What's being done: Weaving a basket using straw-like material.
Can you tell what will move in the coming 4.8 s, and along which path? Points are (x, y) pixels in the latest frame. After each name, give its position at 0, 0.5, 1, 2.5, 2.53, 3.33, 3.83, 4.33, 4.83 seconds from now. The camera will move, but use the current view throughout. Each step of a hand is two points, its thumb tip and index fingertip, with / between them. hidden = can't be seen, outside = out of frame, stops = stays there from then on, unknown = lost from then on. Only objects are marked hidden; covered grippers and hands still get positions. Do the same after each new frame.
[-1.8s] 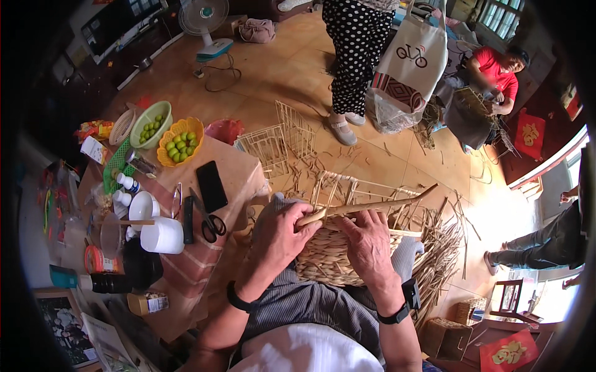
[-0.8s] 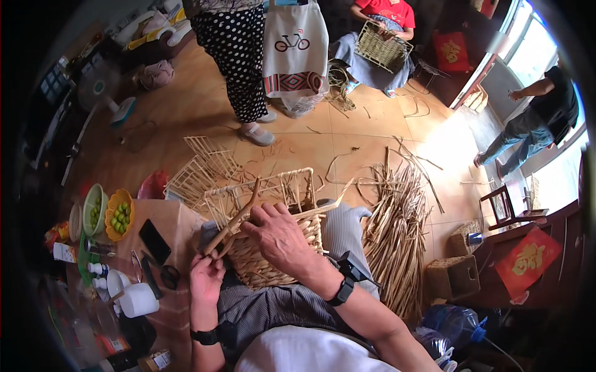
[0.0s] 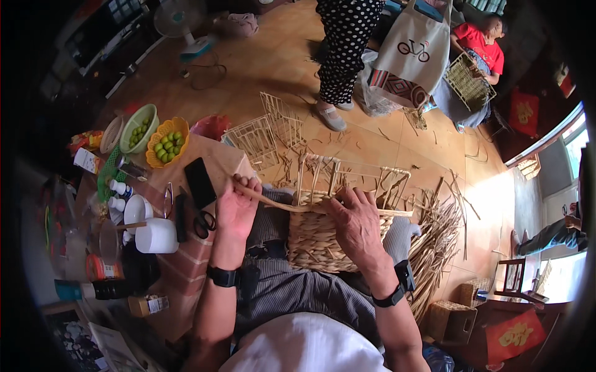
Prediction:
long flat straw strand: (272, 202) (216, 194) (260, 181) (260, 181) (260, 181) (363, 172) (409, 255) (404, 253) (401, 263)
long flat straw strand: (394, 213) (389, 217) (351, 224) (277, 259) (276, 258) (266, 245) (322, 214) (285, 196) (274, 156)
left hand: (229, 178)/(239, 177) (287, 203)/(285, 206) (265, 196)/(271, 208) (298, 212)/(298, 212) (298, 213)/(298, 212) (283, 198)/(283, 196) (304, 187)/(297, 173) (260, 187)/(258, 201) (296, 168)/(303, 172)
right hand: (333, 208)/(328, 205) (382, 225)/(392, 206) (355, 265)/(364, 260) (340, 225)/(335, 208) (339, 227)/(335, 210) (318, 198)/(320, 200) (341, 226)/(329, 234) (353, 227)/(344, 240) (341, 229)/(335, 242)

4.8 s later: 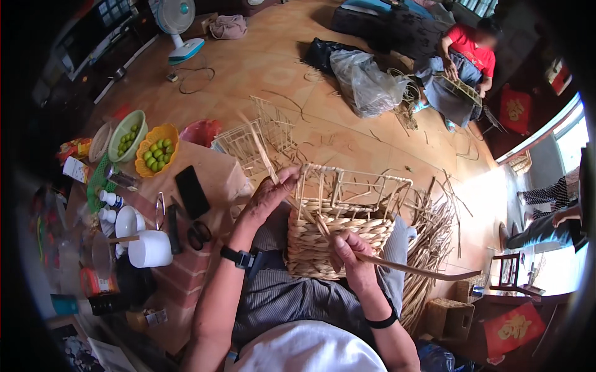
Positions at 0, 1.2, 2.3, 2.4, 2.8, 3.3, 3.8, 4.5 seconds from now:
partly woven straw basket: (340, 228) (348, 251) (340, 240) (342, 240) (351, 241) (344, 245) (344, 250) (340, 250)
long flat straw strand: (400, 267) (426, 284) (290, 330) (309, 324) (297, 315) (290, 305) (307, 286) (440, 255)
long flat straw strand: (267, 163) (285, 173) (259, 265) (262, 264) (295, 273) (397, 241) (420, 179) (388, 213)
left hand: (290, 175)/(297, 178) (356, 223)/(345, 226) (345, 279)/(351, 263) (344, 278)/(349, 264) (327, 279)/(330, 263) (332, 259)/(346, 254) (376, 216)/(376, 199) (352, 242)/(348, 232)
right hand: (339, 237)/(334, 249) (405, 253)/(393, 262) (339, 305)/(340, 286) (351, 303)/(351, 281) (316, 260)/(317, 250) (432, 216)/(424, 222) (353, 265)/(362, 234) (408, 242)/(396, 243)

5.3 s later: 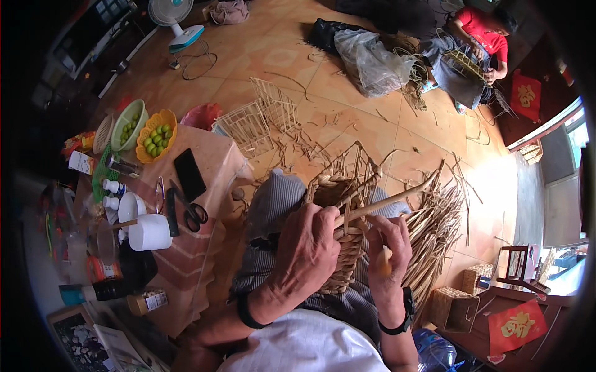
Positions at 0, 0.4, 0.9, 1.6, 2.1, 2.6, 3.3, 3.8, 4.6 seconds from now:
partly woven straw basket: (337, 228) (335, 230) (341, 223) (344, 221) (351, 217) (339, 218) (339, 231) (337, 228) (336, 228)
long flat straw strand: (384, 259) (433, 214) (426, 240) (444, 229) (444, 225) (463, 258) (461, 196) (301, 215) (315, 215)
long flat straw strand: (377, 206) (359, 214) (355, 219) (313, 225) (312, 218) (252, 217) (286, 196) (284, 180) (291, 184)
left hand: (330, 235)/(335, 214) (311, 239)/(314, 231) (338, 241)/(332, 234) (298, 279)/(300, 265) (328, 280)/(320, 272) (256, 237)/(271, 231) (348, 222)/(340, 201) (338, 219)/(344, 211) (303, 209)/(306, 204)
right hand: (371, 237)/(371, 216) (377, 234)/(375, 219) (366, 233)/(375, 226) (381, 234)/(392, 228) (387, 235)/(394, 225) (415, 256)/(417, 254) (423, 233)/(423, 217) (355, 242)/(351, 221) (354, 234)/(358, 207)

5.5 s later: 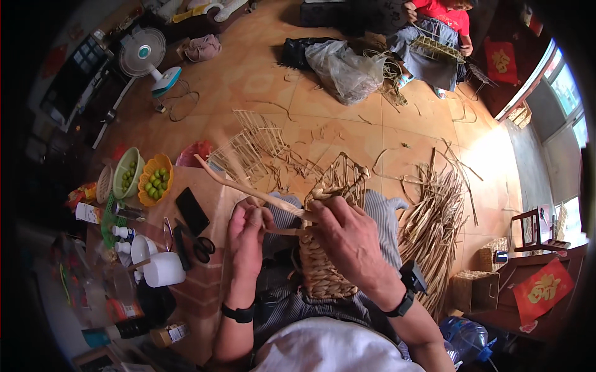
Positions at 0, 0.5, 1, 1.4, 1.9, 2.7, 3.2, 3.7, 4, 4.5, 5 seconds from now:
long flat straw strand: (251, 195) (351, 188) (350, 200) (323, 253) (288, 255) (242, 259) (263, 249) (267, 250) (266, 246) (285, 219) (280, 219)
long flat straw strand: (261, 195) (404, 199) (267, 182) (267, 184) (267, 184) (414, 217) (377, 222) (362, 236) (421, 210) (378, 241) (377, 238)
left hand: (256, 209)/(260, 200) (319, 222)/(320, 217) (333, 247)/(332, 232) (327, 248)/(320, 226) (321, 247)/(308, 225) (320, 247)/(314, 238) (329, 253)/(324, 231) (327, 251)/(329, 231) (327, 244)/(327, 229) (325, 229)/(331, 224) (316, 232)/(330, 220)
right hand: (321, 229)/(316, 211) (379, 213)/(374, 217) (343, 245)/(335, 229) (327, 276)/(328, 266) (246, 304)/(257, 296) (431, 215)/(409, 232) (365, 246)/(369, 218) (362, 251)/(369, 232) (424, 205)/(418, 204) (359, 264)/(375, 265) (356, 255)/(371, 262)

